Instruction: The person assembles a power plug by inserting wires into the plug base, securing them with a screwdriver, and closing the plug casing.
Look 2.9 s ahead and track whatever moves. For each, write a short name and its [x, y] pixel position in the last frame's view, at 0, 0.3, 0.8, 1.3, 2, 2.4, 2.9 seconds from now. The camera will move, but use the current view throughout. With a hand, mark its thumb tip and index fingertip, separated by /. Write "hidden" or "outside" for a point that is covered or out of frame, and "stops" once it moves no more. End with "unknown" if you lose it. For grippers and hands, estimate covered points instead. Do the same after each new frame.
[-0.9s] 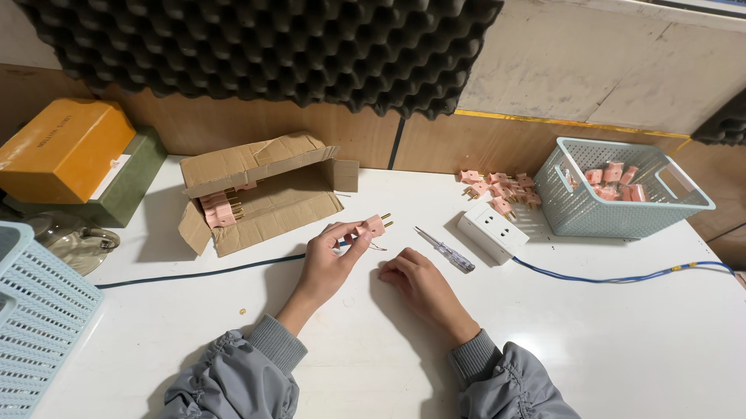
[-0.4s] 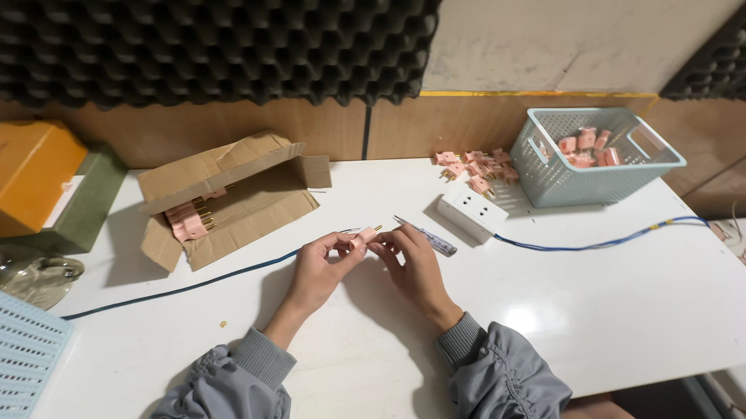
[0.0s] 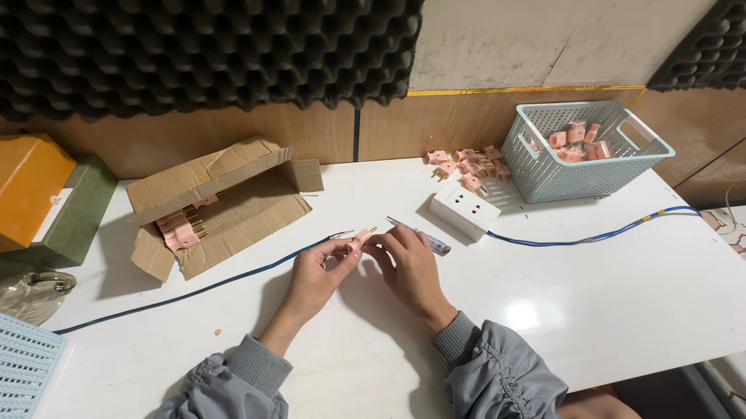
pink two-pin plug: [361, 239] [361, 239] [340, 223] [337, 222] [342, 225] stops
clear-handled tester screwdriver: [424, 239] [424, 239] [417, 234] [393, 240] [386, 248] stops
left hand: [364, 253]/[363, 245] [367, 255]/[365, 248] [338, 235]/[341, 225] [337, 235]/[337, 225] [343, 239]/[341, 230] stops
right hand: [367, 247]/[371, 244] [367, 246]/[374, 243] [418, 242]/[431, 228] [392, 247]/[396, 235] [389, 252]/[386, 245] stops

